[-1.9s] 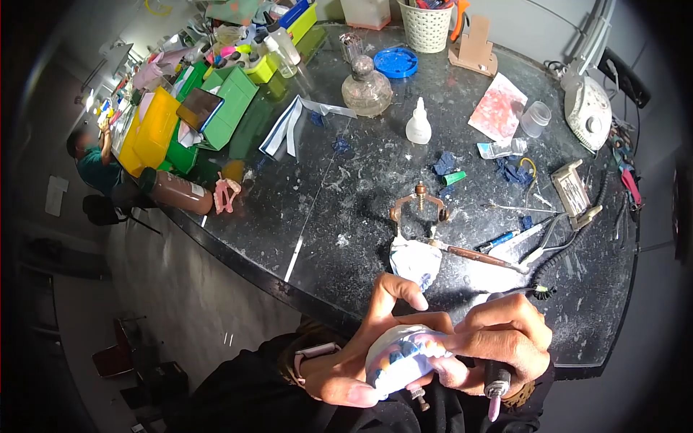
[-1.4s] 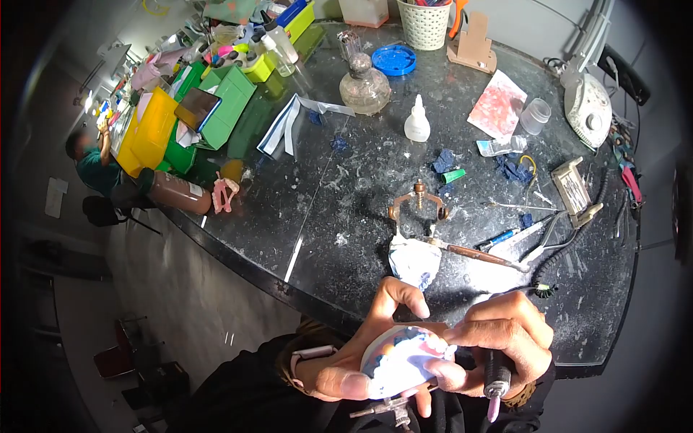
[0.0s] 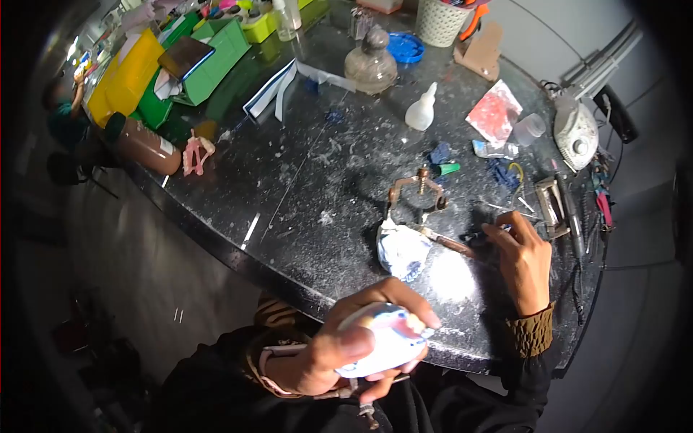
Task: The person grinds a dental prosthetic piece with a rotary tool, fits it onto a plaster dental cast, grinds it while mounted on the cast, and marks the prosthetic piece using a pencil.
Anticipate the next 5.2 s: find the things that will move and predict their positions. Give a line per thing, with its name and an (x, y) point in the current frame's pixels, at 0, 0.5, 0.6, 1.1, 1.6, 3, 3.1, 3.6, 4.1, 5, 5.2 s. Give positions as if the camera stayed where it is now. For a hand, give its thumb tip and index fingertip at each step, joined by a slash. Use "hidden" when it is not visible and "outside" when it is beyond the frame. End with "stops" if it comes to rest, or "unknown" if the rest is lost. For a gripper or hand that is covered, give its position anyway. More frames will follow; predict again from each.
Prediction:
blue and white plaster dental cast on metal mount: (381, 340) (396, 327) (398, 330) (399, 339) (399, 342) (401, 344) (404, 342) (406, 337) (406, 332) (409, 329) (411, 331)
pink partial denture: (409, 326) (419, 320) (425, 321) (422, 317) (423, 322) (428, 340) (429, 336) (418, 317) (419, 312) (427, 311) (428, 313)
short blue pencil: (479, 235) (540, 285) (532, 328) (464, 339) (465, 339) (489, 346) (495, 338) (486, 340) (489, 328) (494, 315) (492, 325)
left hand: (360, 327)/(429, 317) (392, 344)/(442, 306) (402, 355)/(443, 310) (409, 379)/(434, 317) (409, 382)/(435, 320) (398, 362)/(431, 331) (399, 345)/(439, 326) (390, 306)/(434, 335) (392, 294)/(444, 330) (394, 287)/(441, 323) (397, 286)/(441, 325)
right hand: (503, 239)/(497, 231) (532, 290)/(538, 279) (498, 342)/(523, 326) (451, 357)/(472, 342) (451, 358)/(471, 345) (455, 369)/(470, 353) (465, 358)/(481, 347) (458, 360)/(476, 346) (467, 348)/(485, 334) (454, 327)/(483, 317) (452, 334)/(479, 321)

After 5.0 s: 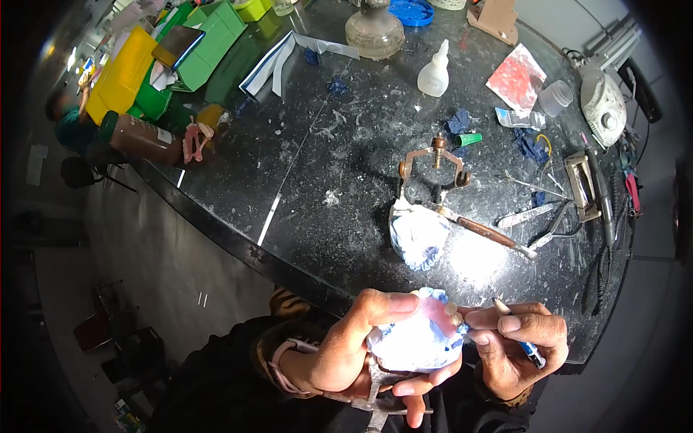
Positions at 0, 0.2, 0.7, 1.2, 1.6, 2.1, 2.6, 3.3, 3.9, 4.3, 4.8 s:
blue and white plaster dental cast on metal mount: (417, 337) (419, 338) (424, 343) (428, 353) (418, 362) (413, 389) (415, 393) (418, 371) (422, 367) stops
pink partial denture: (440, 315) (441, 318) (450, 324) (454, 343) (446, 358) hidden hidden (436, 393) (437, 390) stops
short blue pencil: (521, 334) (517, 347) (527, 345) (537, 347) (527, 364) (482, 368) (473, 370) (484, 414) (472, 417) (468, 415) (479, 417)
left hand: (398, 287)/(457, 326) (403, 286)/(456, 330) (414, 292)/(460, 336) (425, 354)/(447, 320) (419, 405)/(444, 326) (386, 405)/(421, 335) (389, 420)/(419, 343) (446, 389)/(382, 353) (452, 376)/(391, 350) (450, 377)/(386, 349) (449, 379)/(382, 342)
right hand: (472, 333)/(507, 323) (469, 340)/(502, 329) (465, 347)/(512, 335) (464, 361)/(520, 327) (508, 378)/(517, 348) (413, 417)/(456, 367) (416, 414)/(456, 385) (463, 426)/(483, 412) (440, 426)/(464, 421) (441, 423)/(458, 417) (447, 429)/(474, 413)

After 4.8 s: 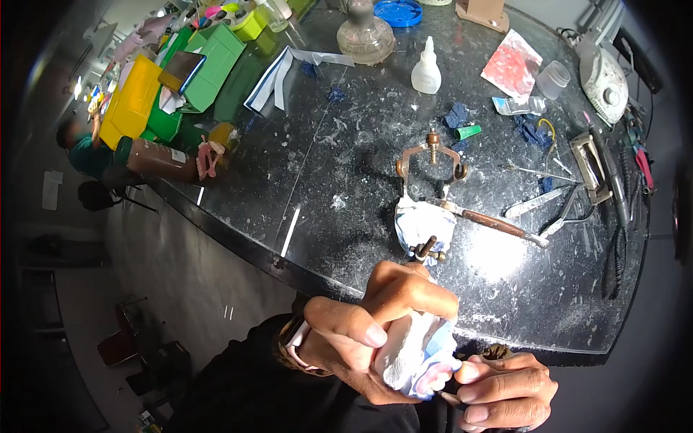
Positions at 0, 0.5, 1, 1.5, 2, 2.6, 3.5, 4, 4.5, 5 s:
pink partial denture: (434, 378) (429, 372) (433, 356) (442, 339) (442, 338) (444, 343) (441, 340) (450, 345) (460, 346) (455, 343)
short blue pencil: (480, 411) (490, 409) (498, 399) (503, 388) (500, 384) (499, 384) (512, 384) (510, 382) (493, 377) (485, 379)
left hand: (452, 372)/(374, 331) (430, 396)/(393, 314) (404, 409)/(438, 304) (406, 415)/(448, 295) (356, 378)/(450, 280) (364, 370)/(456, 280) (419, 300)/(454, 293) (422, 301)/(458, 298) (428, 319)/(452, 296) (434, 322)/(444, 288)
right hand: (448, 423)/(474, 407) (462, 422)/(488, 406) (467, 398)/(490, 395) (474, 393)/(497, 383) (469, 394)/(494, 378) (467, 395)/(493, 380) (488, 394)/(509, 376) (490, 390)/(509, 373) (457, 381)/(490, 372) (444, 388)/(481, 376)

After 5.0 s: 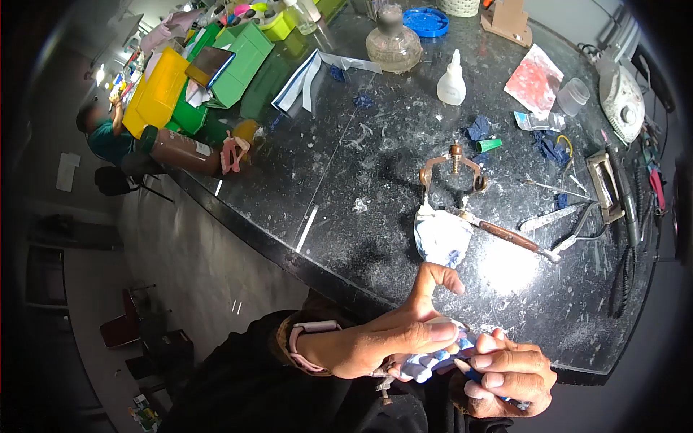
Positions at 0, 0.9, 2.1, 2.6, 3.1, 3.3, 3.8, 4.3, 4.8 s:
blue and white plaster dental cast on metal mount: (436, 356) (433, 355) (444, 338) (443, 336) (444, 342) (442, 346) (451, 352) (442, 346) (438, 346)
pink partial denture: (463, 349) (437, 357) (462, 328) (461, 328) (465, 334) stops
short blue pencil: (489, 385) (500, 388) (499, 388) (497, 388) (508, 388) (512, 388) (510, 398) (500, 399) (494, 399)
left hand: (446, 326)/(458, 294) (441, 324)/(448, 280) (443, 344)/(428, 283) (440, 346)/(427, 281) (431, 360)/(424, 303) (443, 367)/(437, 308) (454, 361)/(456, 310) (460, 382)/(443, 282) (451, 378)/(438, 282)
right hand: (450, 392)/(486, 381) (467, 392)/(497, 385) (458, 394)/(488, 386) (456, 397)/(488, 383) (468, 400)/(500, 385) (476, 404)/(509, 385) (471, 413)/(511, 396) (453, 401)/(495, 397) (452, 409)/(485, 397)

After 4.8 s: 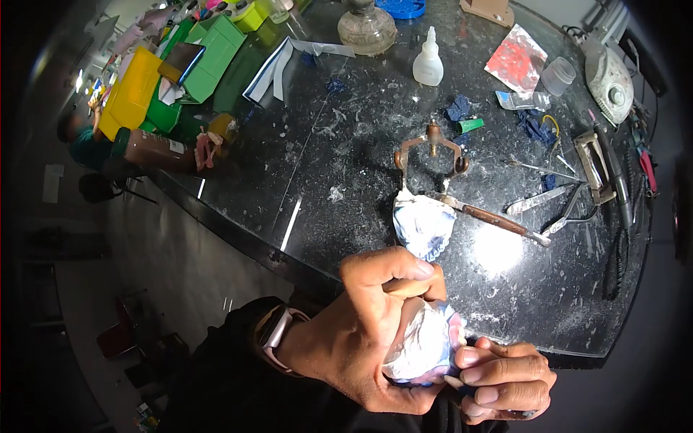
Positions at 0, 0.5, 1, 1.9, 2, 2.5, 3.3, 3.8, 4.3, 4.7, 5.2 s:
blue and white plaster dental cast on metal mount: (422, 344) (420, 355) (419, 359) (417, 373) (417, 373) (421, 375) (421, 377) (421, 378) (425, 375) (428, 366) (430, 364)
pink partial denture: (456, 331) (422, 372) (415, 373) (453, 375) (452, 376) (427, 385) (430, 387) (430, 388) (434, 385) (439, 390) (442, 391)
short blue pencil: (487, 397) (510, 382) (507, 384) (501, 368) (537, 365) (483, 358) (484, 361) (485, 363) (494, 358) stops
left hand: (439, 375)/(417, 275) (420, 407)/(467, 274) (414, 405)/(469, 287) (429, 366)/(465, 301) (432, 368)/(464, 304) (422, 374)/(463, 309) (422, 375)/(461, 314) (419, 378)/(462, 314) (441, 361)/(457, 301) (433, 374)/(452, 292) (430, 378)/(451, 283)
right hand: (443, 407)/(476, 395) (491, 394)/(519, 375) (477, 395)/(512, 378) (452, 374)/(479, 368) (471, 390)/(509, 363) (406, 409)/(450, 369) (410, 411)/(454, 372) (411, 407)/(452, 373) (416, 411)/(464, 371) stops

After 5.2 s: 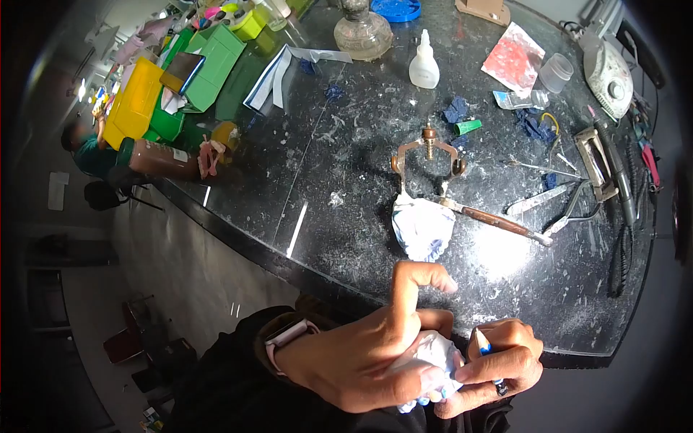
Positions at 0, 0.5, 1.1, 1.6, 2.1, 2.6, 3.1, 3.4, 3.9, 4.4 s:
blue and white plaster dental cast on metal mount: (427, 366) (424, 359) (428, 357) (437, 343) (442, 341) (426, 365) (421, 368) (421, 367) (422, 366) (432, 358)
pink partial denture: (439, 393) (443, 351) (447, 349) (436, 351) (444, 350) hidden hidden hidden hidden (464, 342)
short blue pencil: (491, 362) (492, 344) (493, 342) (546, 379) (527, 366) (498, 369) (480, 376) (483, 375) (485, 376) (501, 387)
left hand: (427, 380)/(448, 286) (432, 316)/(469, 304) (435, 311)/(470, 305) (431, 322)/(438, 264) (430, 329)/(430, 263) (409, 350)/(450, 316) (416, 348)/(424, 326) (422, 348)/(430, 324) (426, 349)/(446, 304) (450, 294)/(474, 328)
right hand: (415, 415)/(459, 373) (427, 368)/(466, 333) (435, 364)/(466, 330) (503, 382)/(553, 349) (508, 377)/(528, 359) (466, 377)/(483, 369) (448, 385)/(464, 373) (447, 385)/(465, 373) (452, 385)/(468, 373) (460, 391)/(484, 382)

